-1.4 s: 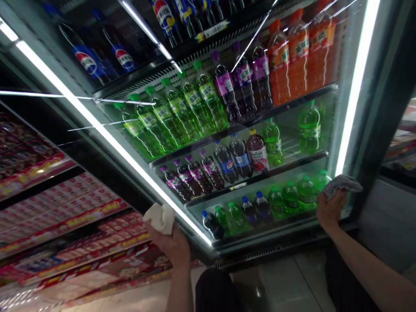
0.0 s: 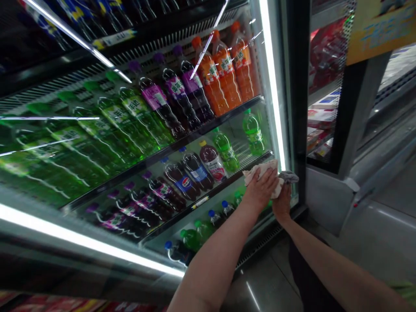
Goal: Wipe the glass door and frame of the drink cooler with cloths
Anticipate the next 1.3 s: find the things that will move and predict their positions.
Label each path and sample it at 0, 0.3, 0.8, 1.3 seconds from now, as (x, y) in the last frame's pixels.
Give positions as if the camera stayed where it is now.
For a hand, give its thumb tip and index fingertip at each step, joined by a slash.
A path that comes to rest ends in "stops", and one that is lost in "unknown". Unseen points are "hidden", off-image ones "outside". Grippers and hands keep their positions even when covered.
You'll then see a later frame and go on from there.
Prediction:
cream spotted cloth: (263, 178) (215, 208) (134, 288) hidden
left hand: (271, 191)/(278, 180) (223, 218)/(229, 204) (156, 266)/(126, 291) unknown

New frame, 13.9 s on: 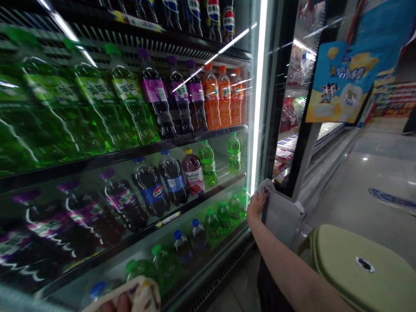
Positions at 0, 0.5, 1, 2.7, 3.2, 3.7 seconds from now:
cream spotted cloth: hidden hidden (121, 308) outside outside outside
gray patterned cloth: (265, 188) (229, 199) (184, 268) hidden hidden (238, 194)
right hand: (256, 191)/(259, 188) (223, 217)/(222, 208) (199, 274)/(189, 280) unknown

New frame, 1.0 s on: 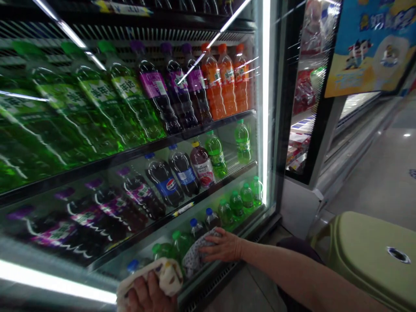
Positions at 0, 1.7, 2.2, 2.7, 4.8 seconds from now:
cream spotted cloth: (151, 280) outside (110, 310) (119, 301) hidden
gray patterned cloth: (200, 250) hidden hidden (248, 183) (267, 181)
left hand: (172, 280)/(152, 275) (139, 293)/outside unknown

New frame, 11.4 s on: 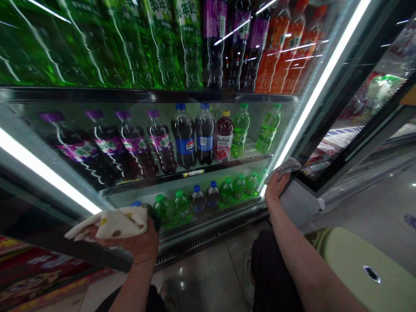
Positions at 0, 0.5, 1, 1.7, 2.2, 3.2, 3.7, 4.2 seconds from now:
cream spotted cloth: (112, 224) (154, 221) (187, 219) (81, 235) (120, 222) (168, 211) (142, 213) (145, 214)
gray patterned cloth: (285, 169) (286, 173) (288, 176) (234, 191) (227, 194) (238, 180) hidden hidden

